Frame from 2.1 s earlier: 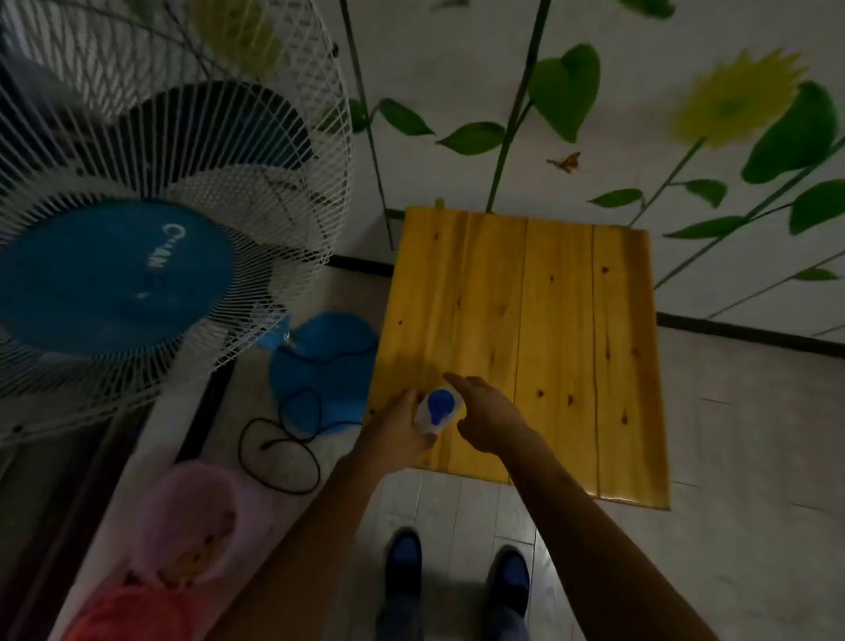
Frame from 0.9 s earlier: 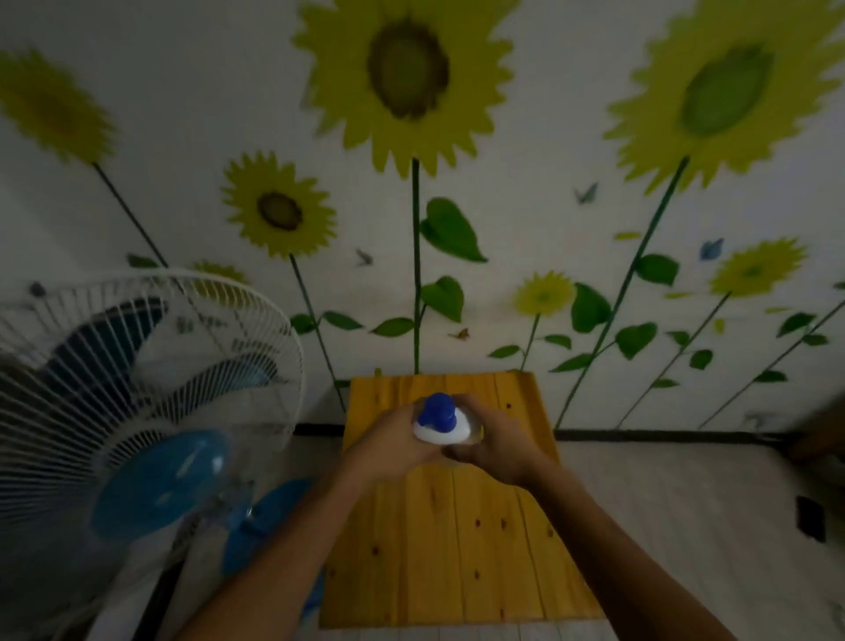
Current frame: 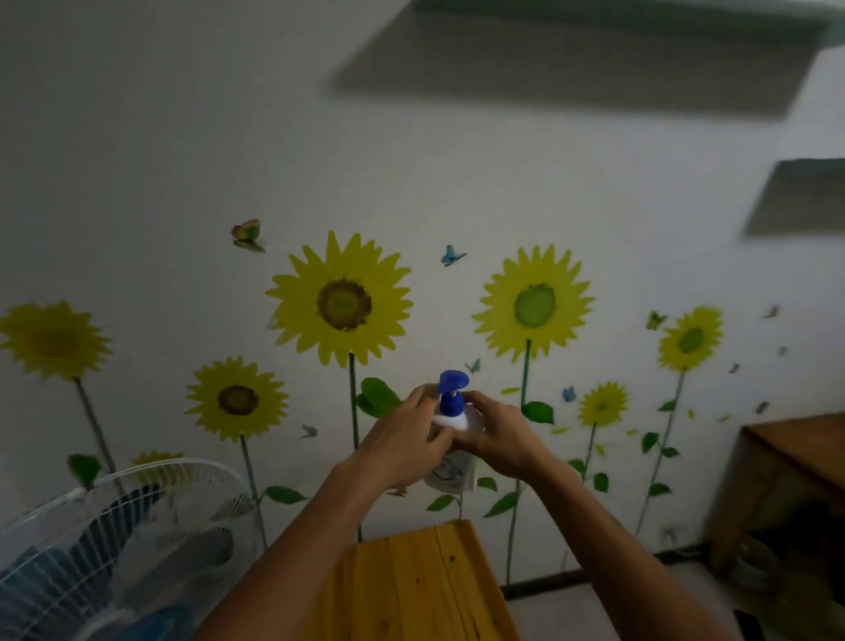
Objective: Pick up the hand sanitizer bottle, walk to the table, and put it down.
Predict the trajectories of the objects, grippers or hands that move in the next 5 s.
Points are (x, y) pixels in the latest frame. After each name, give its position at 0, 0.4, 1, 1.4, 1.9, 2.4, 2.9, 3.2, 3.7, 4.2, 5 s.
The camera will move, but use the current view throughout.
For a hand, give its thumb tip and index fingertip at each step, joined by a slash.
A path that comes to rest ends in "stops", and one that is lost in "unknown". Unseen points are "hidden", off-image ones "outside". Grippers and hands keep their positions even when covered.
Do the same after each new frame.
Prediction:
white hand sanitizer bottle with blue pump: (452, 440) (659, 497) outside outside outside outside outside outside outside outside outside
left hand: (452, 424)/(448, 378) (657, 498)/(652, 450) outside outside outside outside outside outside outside outside outside
right hand: (438, 435)/(451, 401) (652, 495)/(659, 450) outside outside outside outside outside outside outside outside outside

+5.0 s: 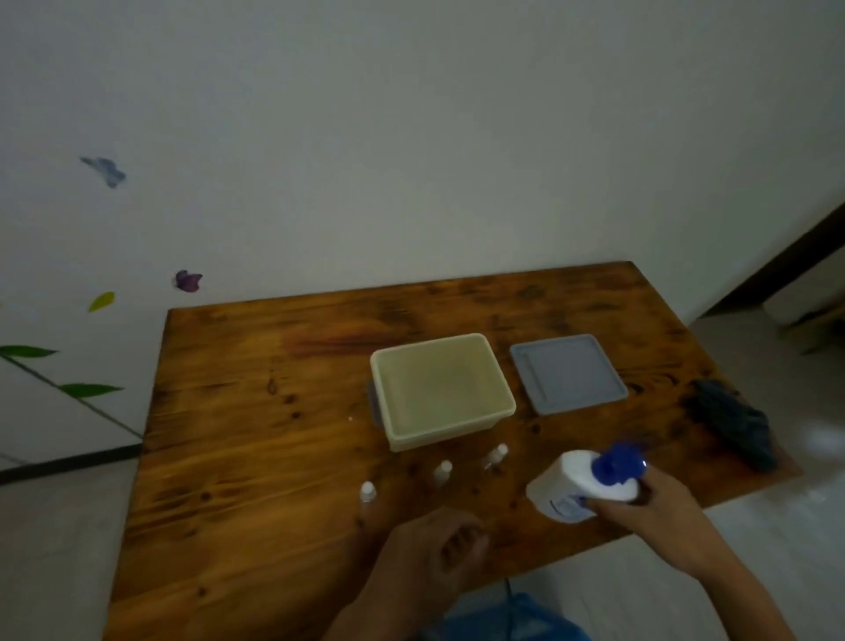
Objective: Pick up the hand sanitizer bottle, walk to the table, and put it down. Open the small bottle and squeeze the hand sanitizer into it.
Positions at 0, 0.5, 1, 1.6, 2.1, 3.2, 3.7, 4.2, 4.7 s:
white hand sanitizer bottle with blue pump: (581, 484) (565, 450) (575, 443) stops
small clear plastic bottle: (490, 464) (490, 464) (490, 464) (506, 467) (491, 481) (497, 501) (499, 507) (496, 503) (500, 498)
white spray cap with dip tube: (499, 452) (499, 452) (499, 452) (502, 452) (519, 473) (530, 487) (533, 495) (532, 481) (513, 482)
left hand: (490, 545)/(494, 533) (518, 538)/(515, 531) (523, 480)/(512, 477) (516, 463)/(516, 460) (503, 479)/(500, 459) (519, 496)/(505, 512) (520, 501)/(512, 514) (508, 505)/(493, 517) (507, 499)/(502, 511)
right hand: (593, 512)/(597, 473) (574, 470)/(572, 439) (590, 463)/(587, 423) (623, 497)/(622, 493) (516, 468)/(512, 474) (520, 497)/(524, 495) (521, 508)/(525, 504) (521, 487)/(527, 485) (504, 493)/(497, 477)

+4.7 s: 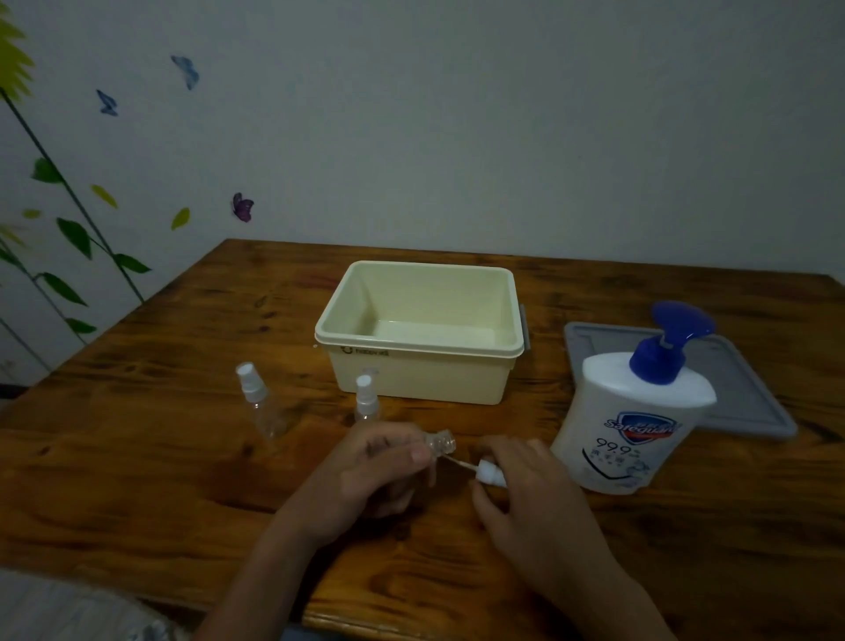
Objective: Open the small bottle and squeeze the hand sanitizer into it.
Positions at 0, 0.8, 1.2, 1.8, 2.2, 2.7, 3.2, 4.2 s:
white hand sanitizer bottle with blue pump: (634, 416) (631, 420) (657, 426) (648, 426) stops
small clear plastic bottle: (425, 448) (557, 366) (593, 358) (613, 344) (609, 355) stops
left hand: (432, 445)/(430, 482) (594, 383)/(559, 401) (633, 368)/(624, 379) (664, 355)/(653, 348) (657, 371)/(652, 356) (658, 365)/(657, 347) (652, 363)/(656, 340) (650, 369)/(660, 341)
right hand: (463, 480)/(460, 449) (648, 416)/(680, 352) (662, 410)/(730, 357) (695, 306)/(662, 306) (683, 315)/(652, 319) (712, 317)/(663, 317) (720, 318)/(670, 316) (701, 315)/(662, 322)

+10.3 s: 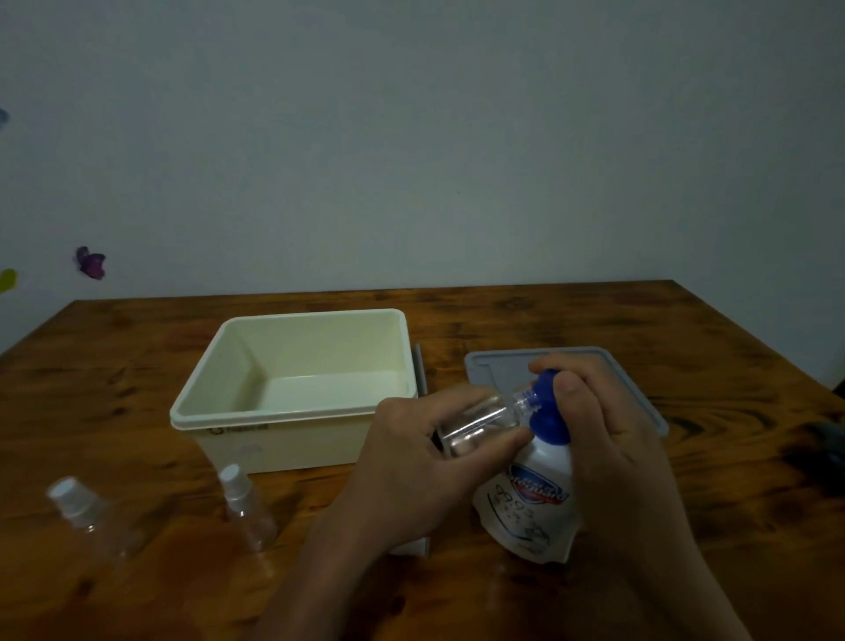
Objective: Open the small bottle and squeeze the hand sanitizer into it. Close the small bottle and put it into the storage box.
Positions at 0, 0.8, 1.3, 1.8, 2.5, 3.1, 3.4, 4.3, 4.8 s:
white hand sanitizer bottle with blue pump: (531, 486) (531, 485) (531, 486) (532, 487) (532, 484) (557, 460) stops
small clear plastic bottle: (482, 422) (485, 419) (484, 421) (485, 425) (482, 422) (322, 498) (312, 554) (337, 574) (335, 580)
white spray cap with dip tube: (412, 546) (412, 546) (412, 546) (412, 546) (412, 546) (412, 546) (404, 533) (372, 514) (352, 531)
left hand: (527, 431)/(528, 401) (530, 429)/(536, 401) (531, 433)/(533, 402) (527, 435)/(528, 400) (532, 422)/(534, 412) (352, 496)/(369, 469) (340, 562)/(340, 562) (362, 588)/(364, 574) (357, 585)/(348, 607)
right hand: (565, 375)/(527, 379) (567, 372)/(531, 379) (564, 366)/(530, 383) (565, 378)/(531, 386) (574, 368)/(533, 363) (372, 558)/(362, 531) (376, 545)/(371, 501) (321, 547)/(329, 538) (297, 582)/(351, 565)

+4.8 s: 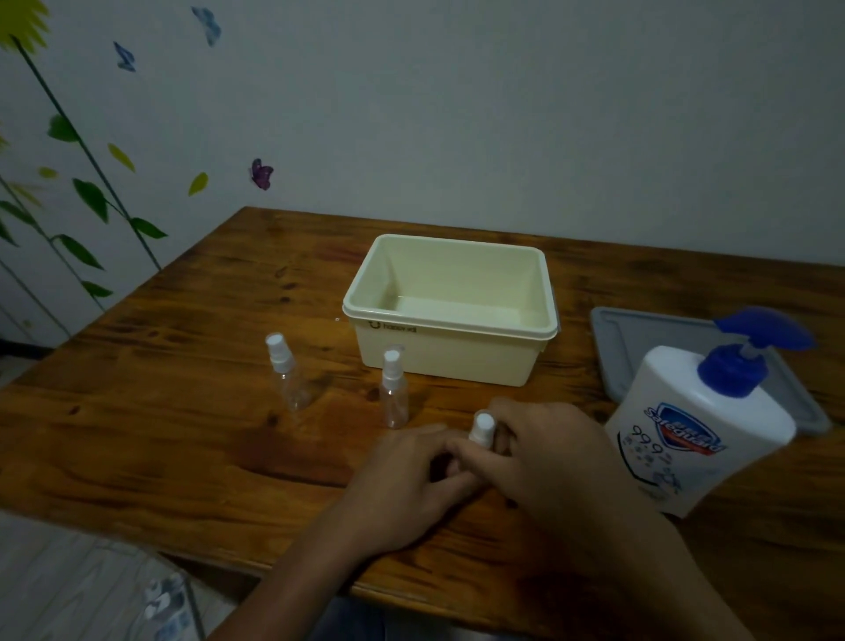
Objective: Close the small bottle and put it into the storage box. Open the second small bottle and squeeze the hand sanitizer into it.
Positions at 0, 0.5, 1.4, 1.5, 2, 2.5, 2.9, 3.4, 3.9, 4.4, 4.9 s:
small clear plastic bottle: (473, 461) (472, 463) (468, 461) (471, 467) (470, 469) (476, 473) (450, 279) (408, 293) (403, 298) (397, 305) (388, 313)
white spray cap with dip tube: (482, 431) (479, 435) (477, 429) (481, 437) (479, 441) (485, 437) (463, 218) (408, 276) (404, 281) (398, 289) (390, 299)
left hand: (489, 471)/(483, 484) (491, 471)/(474, 484) (488, 469)/(480, 480) (486, 470)/(474, 480) (487, 476)/(474, 486) (490, 481)/(479, 490) (449, 271)/(446, 245) (372, 242)/(381, 243) (364, 250)/(378, 241) (361, 202)/(363, 190) (413, 393)/(368, 344)
right hand: (448, 450)/(493, 452) (437, 450)/(489, 443) (457, 450)/(483, 455) (455, 449)/(489, 460) (449, 456)/(481, 460) (448, 449)/(486, 463) (433, 221)/(433, 242) (400, 288)/(412, 291) (388, 312)/(402, 312) (398, 254)/(408, 267) (433, 350)/(429, 357)

